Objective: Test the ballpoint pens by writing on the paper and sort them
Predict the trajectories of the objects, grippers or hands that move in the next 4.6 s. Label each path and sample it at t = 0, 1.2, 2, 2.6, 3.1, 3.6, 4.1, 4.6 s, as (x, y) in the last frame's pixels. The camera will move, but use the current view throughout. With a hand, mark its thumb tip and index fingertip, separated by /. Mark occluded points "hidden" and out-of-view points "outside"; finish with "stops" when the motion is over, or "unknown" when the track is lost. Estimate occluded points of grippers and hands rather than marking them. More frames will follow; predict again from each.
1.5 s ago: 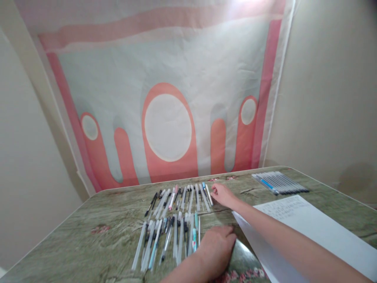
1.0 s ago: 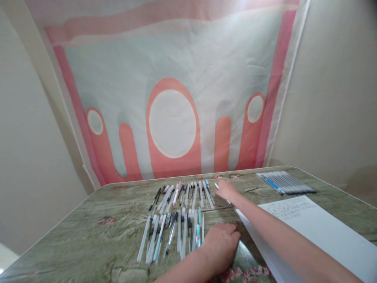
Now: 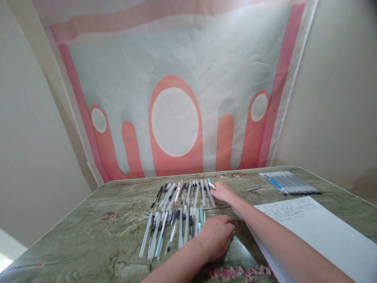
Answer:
white ballpoint pen: (214, 188) (228, 202) (221, 205) (221, 204) (223, 207) (226, 222) (227, 224) (226, 225)
thin pen refill: hidden (220, 205) (199, 188) (207, 191) hidden hidden hidden hidden
left hand: (235, 233)/(235, 233) (217, 200)/(216, 203) (198, 188)/(199, 191) (213, 196)/(213, 195) (214, 198)/(215, 201) (218, 206)/(219, 207) (220, 207)/(222, 209) (223, 207)/(225, 210)
right hand: (213, 191)/(215, 192) (222, 209)/(226, 213) (222, 206)/(221, 213) (222, 205)/(223, 214) (224, 199)/(222, 206) (213, 183)/(214, 182) (216, 192)/(218, 193) (219, 194)/(216, 194)

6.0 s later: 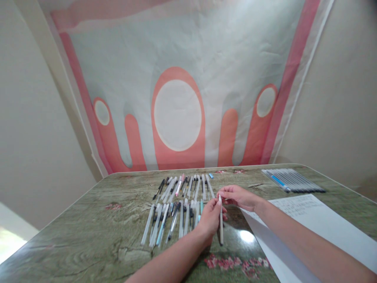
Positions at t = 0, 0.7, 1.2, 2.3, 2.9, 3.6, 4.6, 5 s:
white ballpoint pen: (221, 219) (220, 218) (219, 215) (222, 217) (223, 214) (234, 205) (329, 203) (318, 201)
right hand: (221, 195)/(219, 198) (220, 192)/(218, 197) (225, 182)/(220, 195) (218, 194)/(218, 198) (217, 191)/(216, 197) (220, 206)/(211, 197) (302, 201)/(301, 202) (297, 203)/(296, 204)

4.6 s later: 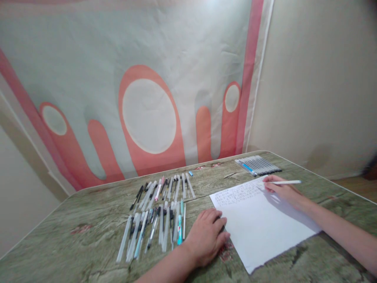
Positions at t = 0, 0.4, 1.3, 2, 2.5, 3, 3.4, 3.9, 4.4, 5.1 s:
left hand: (229, 236)/(230, 224) (226, 234)/(225, 220) (224, 230)/(225, 221) stops

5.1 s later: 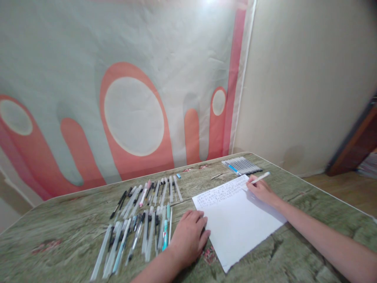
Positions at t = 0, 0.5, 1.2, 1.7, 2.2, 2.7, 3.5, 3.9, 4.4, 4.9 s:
white ballpoint pen: (259, 178) (259, 179) (260, 179) (209, 184) (207, 191) (213, 190) (204, 205) stops
blue pen cap: (179, 177) (179, 177) (179, 177) (179, 177) (186, 178) (194, 178) (187, 188) stops
left hand: (209, 232)/(210, 223) (209, 232)/(210, 222) (209, 233)/(209, 223) (177, 182)/(180, 178) (182, 179)/(183, 178) (194, 182)/(193, 176) (186, 186)/(185, 182) (191, 187)/(189, 183) stops
right hand: (249, 183)/(250, 186) (249, 183)/(250, 186) (247, 181)/(247, 183) (206, 182)/(201, 184) (204, 189)/(201, 192) (210, 189)/(206, 188) (207, 208)/(199, 202) (206, 207)/(198, 202) (206, 208)/(197, 205) (204, 208)/(195, 206)

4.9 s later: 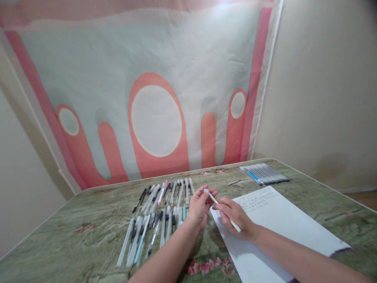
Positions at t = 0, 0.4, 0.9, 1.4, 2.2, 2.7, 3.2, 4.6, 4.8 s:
white ballpoint pen: (224, 212) (212, 196) (246, 175) (250, 177) (249, 177) stops
blue pen cap: (207, 191) (193, 185) (233, 171) (241, 169) (241, 169) stops
translucent pen barrel: (187, 191) (187, 191) (187, 191) (187, 191) (187, 191) (187, 191) (187, 191) (177, 178) (178, 178)
left hand: (209, 191)/(207, 187) (195, 184)/(193, 181) (257, 254)/(258, 234) (267, 274)/(265, 251) (269, 276)/(260, 252) (242, 237)/(238, 230) (221, 240)/(217, 229) (175, 176)/(177, 177) (175, 176)/(177, 177)
right hand: (222, 214)/(213, 210) (226, 206)/(220, 202) (256, 179)/(255, 180) (257, 181)/(259, 182) (258, 182)/(260, 180) (227, 187)/(225, 185) (195, 192)/(195, 189) (192, 193)/(193, 194) (193, 194)/(194, 195)

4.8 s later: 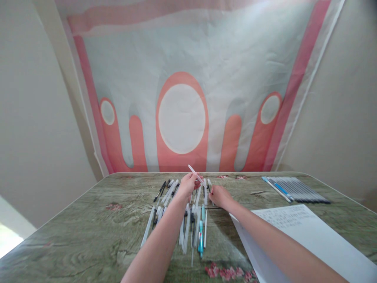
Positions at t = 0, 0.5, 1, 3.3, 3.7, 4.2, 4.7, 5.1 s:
translucent pen barrel: (197, 175) (195, 175) (191, 176) (198, 176) (210, 186) (214, 190) stops
black pen tip: hidden hidden hidden (215, 191) (228, 193) stops
left hand: (197, 173)/(199, 174) (196, 173)/(198, 174) (193, 175)/(192, 173) (197, 176)/(196, 175) (210, 185)/(210, 184) (213, 188)/(213, 188) stops
right hand: (212, 194)/(212, 195) (222, 200)/(224, 204) (227, 193)/(227, 194) (215, 194)/(213, 193) (228, 194)/(230, 194) (231, 196)/(231, 193) stops

